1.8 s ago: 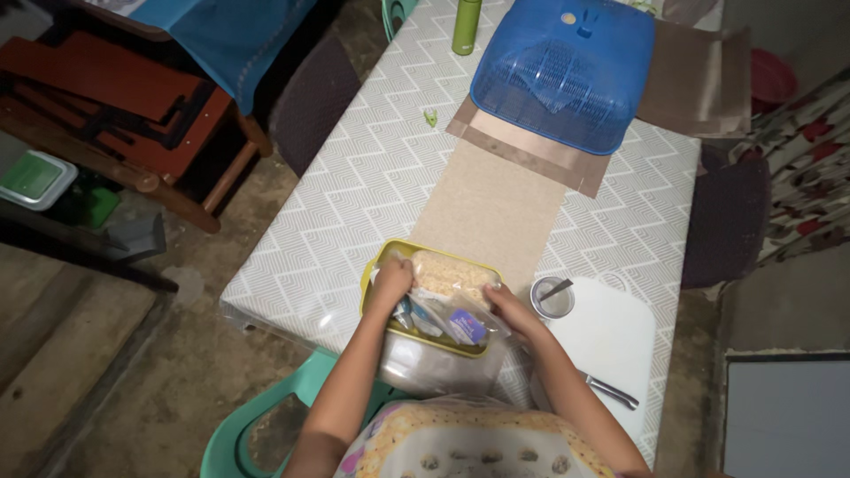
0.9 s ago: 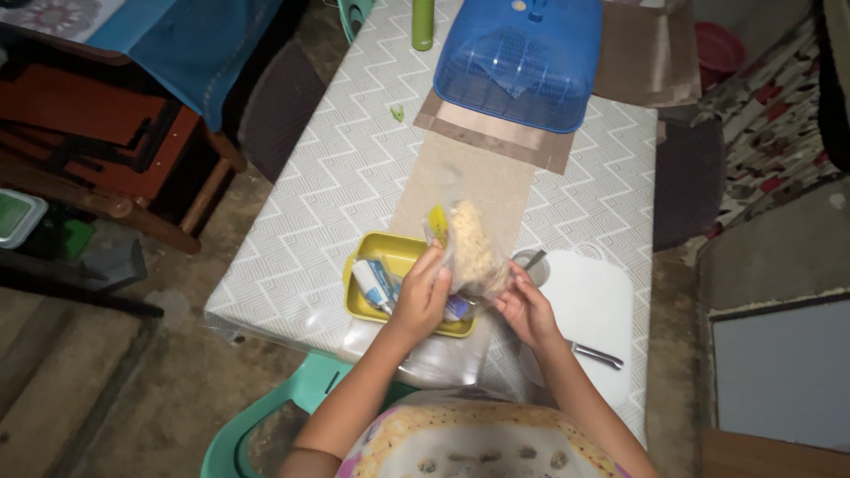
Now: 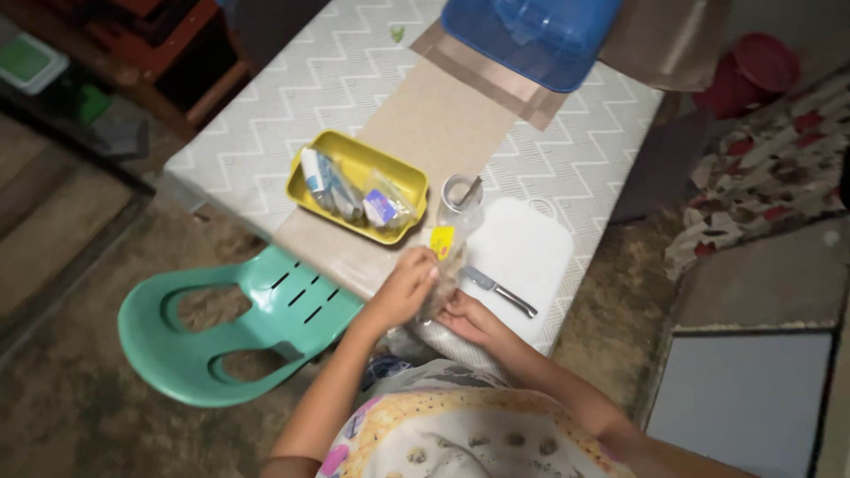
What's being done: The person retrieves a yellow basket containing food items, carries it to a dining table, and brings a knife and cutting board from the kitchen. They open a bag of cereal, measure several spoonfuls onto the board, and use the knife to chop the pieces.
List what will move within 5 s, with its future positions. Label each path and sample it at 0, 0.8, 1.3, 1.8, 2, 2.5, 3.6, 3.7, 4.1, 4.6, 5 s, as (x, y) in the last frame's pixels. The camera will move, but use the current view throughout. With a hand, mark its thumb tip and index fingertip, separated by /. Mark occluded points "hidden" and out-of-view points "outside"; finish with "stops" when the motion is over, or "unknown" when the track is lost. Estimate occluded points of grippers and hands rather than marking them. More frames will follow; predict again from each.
clear plastic cereal bag with yellow label: (444, 266) (408, 251) (415, 242) (406, 250) (407, 253) (410, 260) (416, 270) stops
metal spoon: (470, 191) (470, 191) (466, 195) (491, 187) (472, 217) (478, 243) (456, 231) stops
left hand: (436, 275)/(438, 275) (391, 262)/(395, 270) (401, 251)/(410, 256) (403, 274)/(392, 273) (402, 279)/(396, 258) (389, 294)/(400, 256) (425, 273)/(418, 268) (424, 271)/(419, 266) (422, 267)/(415, 265) (421, 267)/(416, 264) (427, 270)/(417, 266)
right hand: (446, 303)/(436, 280) (478, 222)/(478, 223) (467, 184)/(471, 183) (530, 207)/(532, 207) (484, 258)/(479, 244) (476, 284)/(472, 278) (439, 257)/(436, 262) (439, 257)/(438, 261) (432, 264)/(428, 264) stops

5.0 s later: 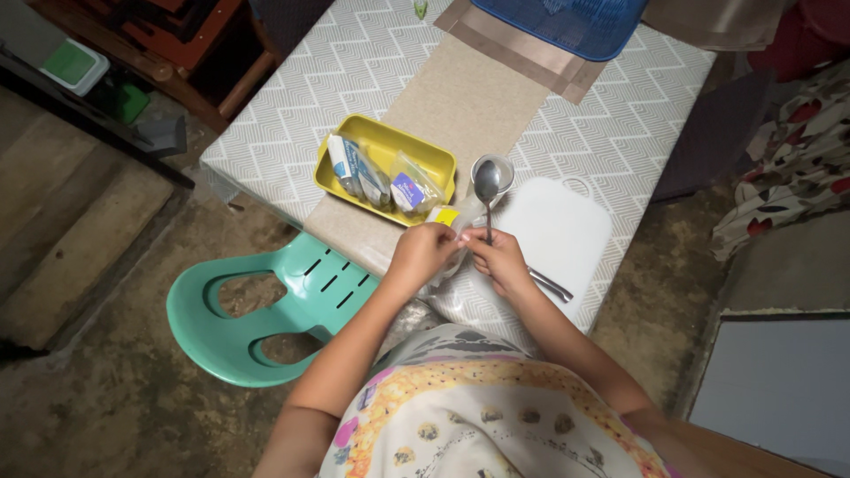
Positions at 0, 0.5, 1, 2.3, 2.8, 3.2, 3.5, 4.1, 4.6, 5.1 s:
metal spoon: (487, 203) (487, 201) (485, 204) (464, 199) (466, 202) (460, 204) (471, 204) (481, 209) (485, 220) (475, 219)
left hand: (462, 243)/(451, 239) (456, 242)/(452, 235) (460, 238)/(450, 237) (456, 241)/(452, 239) (448, 238)/(450, 234) (456, 242)/(458, 230) (448, 224)/(442, 220) (429, 231)/(415, 191) (459, 281)/(416, 209) (468, 278)/(416, 211)
right hand: (467, 239)/(463, 238) (467, 237)/(463, 237) (467, 239)/(463, 239) (465, 238)/(465, 248) (467, 236)/(466, 243) (457, 237)/(464, 247) (469, 242)/(481, 251) (489, 244)/(490, 224) (515, 232)/(512, 218) (490, 235)/(490, 228)

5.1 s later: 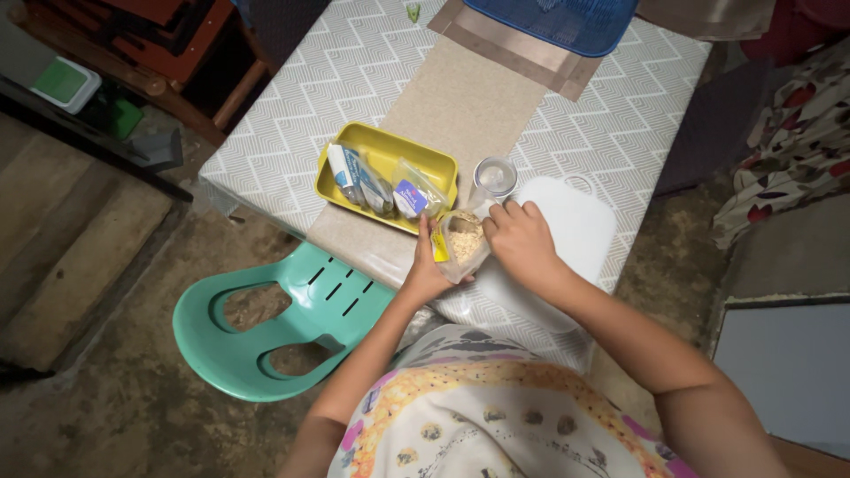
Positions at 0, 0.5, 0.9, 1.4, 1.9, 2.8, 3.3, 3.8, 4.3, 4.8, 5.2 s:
metal spoon: (478, 220) (485, 242) (493, 240) (494, 237) (492, 236) (521, 231) (577, 248) (572, 246) (578, 241) (522, 227) (486, 220)
left hand: (473, 280)/(417, 216) (472, 280)/(426, 217) (472, 280)/(425, 218) (469, 278)/(423, 216) (471, 282)/(419, 217) (453, 305)/(415, 275) (494, 299)/(492, 291) (493, 307)/(492, 300) (491, 296)/(490, 288) (463, 290)/(425, 283) (478, 267)/(422, 234)
right hand: (494, 236)/(493, 229) (501, 245)/(497, 243) (514, 245)/(509, 236) (523, 242)/(519, 234) (520, 240)/(517, 234) (554, 240)/(549, 232) (600, 259)/(597, 252) (592, 257)/(588, 254) (601, 257)/(597, 251) (554, 234)/(554, 231) (498, 226)/(500, 222)

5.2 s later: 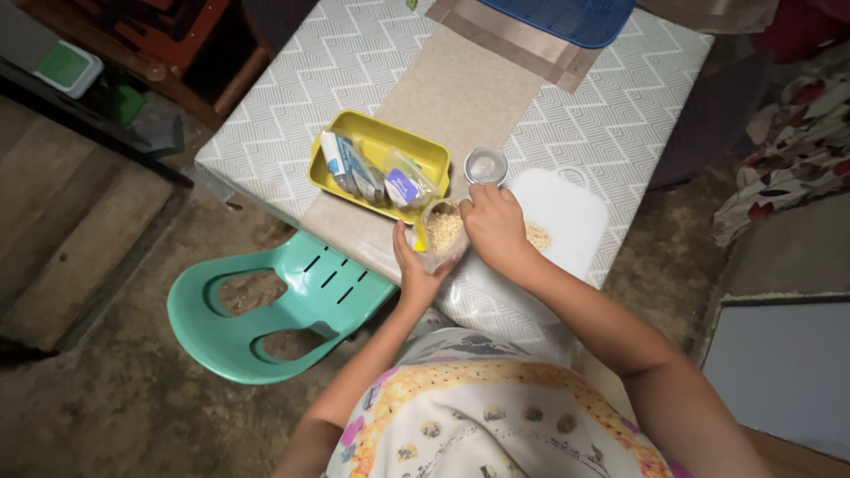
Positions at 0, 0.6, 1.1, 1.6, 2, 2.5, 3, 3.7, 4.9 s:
clear plastic cereal bag with yellow label: (440, 234) (441, 234) (443, 231) (437, 233) (443, 232) (444, 231) (444, 232) (444, 233) (423, 236)
metal spoon: (458, 210) (457, 220) (468, 218) (447, 228) (460, 227) (467, 218) (469, 219) (469, 224) (556, 232)
left hand: (454, 257)/(398, 224) (455, 256)/(404, 218) (453, 253)/(404, 217) (456, 256)/(404, 219) (457, 256)/(405, 219) (455, 253)/(405, 218) (456, 256)/(404, 218) (454, 254)/(407, 217) (493, 288)/(469, 268)
right hand: (470, 216)/(471, 212) (477, 219)/(473, 216) (492, 224)/(496, 218) (463, 231)/(459, 222) (481, 232)/(481, 226) (492, 223)/(495, 220) (494, 222)/(497, 220) (495, 227)/(497, 225) (579, 240)/(582, 234)

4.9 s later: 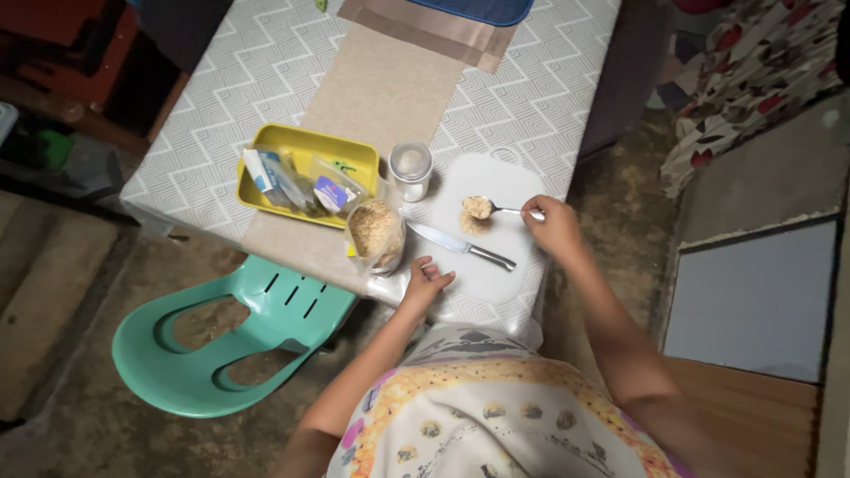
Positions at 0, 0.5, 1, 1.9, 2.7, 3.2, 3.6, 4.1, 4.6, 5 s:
metal spoon: (501, 210) (496, 212) (505, 197) (380, 213) (400, 216) (404, 215) (403, 214) (404, 212) (477, 201) (498, 212)
left hand: (452, 275)/(429, 259) (455, 276)/(432, 261) (430, 283)/(412, 276) (397, 259)/(339, 221) (398, 257)/(346, 217) (398, 256)/(345, 216) (396, 259)/(340, 227) (395, 266)/(349, 249) (423, 282)/(396, 269) (445, 274)/(423, 259)
right hand: (523, 214)/(525, 208) (523, 222)/(513, 217) (526, 214)/(526, 207) (395, 220)/(396, 217) (420, 216)/(418, 211) (425, 214)/(426, 209) (426, 215)/(425, 209) (430, 214)/(431, 208) (503, 207)/(503, 202) (516, 220)/(517, 217)

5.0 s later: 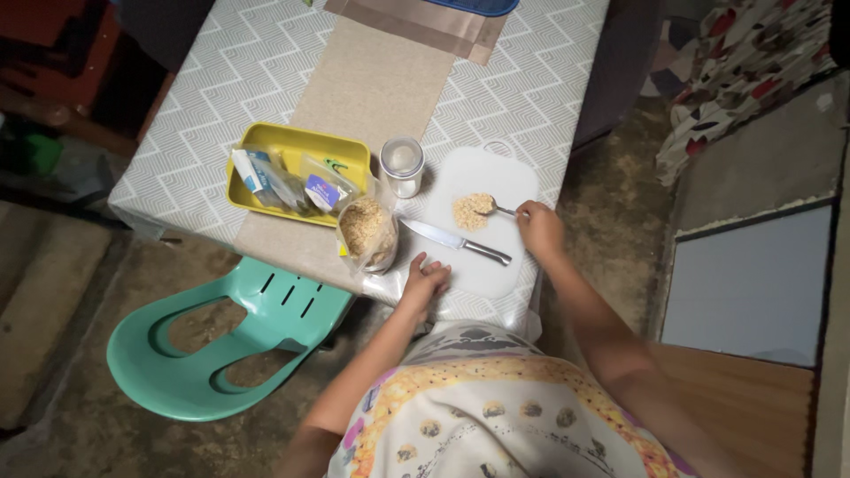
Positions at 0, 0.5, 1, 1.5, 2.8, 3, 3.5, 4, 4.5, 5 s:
clear plastic cereal bag with yellow label: (368, 232) (368, 232) (368, 232) (373, 228) (378, 246) (378, 246) (373, 241) (368, 230) stops
metal spoon: (498, 207) (503, 200) (442, 178) (383, 219) (380, 199) (380, 199) (380, 199) (383, 194) (365, 204) (411, 172)
left hand: (447, 270)/(424, 255) (433, 274)/(415, 260) (392, 272)/(351, 267) (391, 246)/(332, 213) (393, 285)/(345, 284) (398, 292)/(348, 293) (371, 252)/(321, 239) (372, 246)/(342, 216) stops
right hand: (517, 215)/(518, 212) (527, 209)/(525, 209) (480, 196)/(479, 188) (398, 218)/(397, 213) (503, 268)/(498, 261) (486, 276)/(482, 270) (430, 215)/(420, 212) (406, 188)/(397, 160) (382, 198)/(382, 195) (483, 150)/(482, 155)

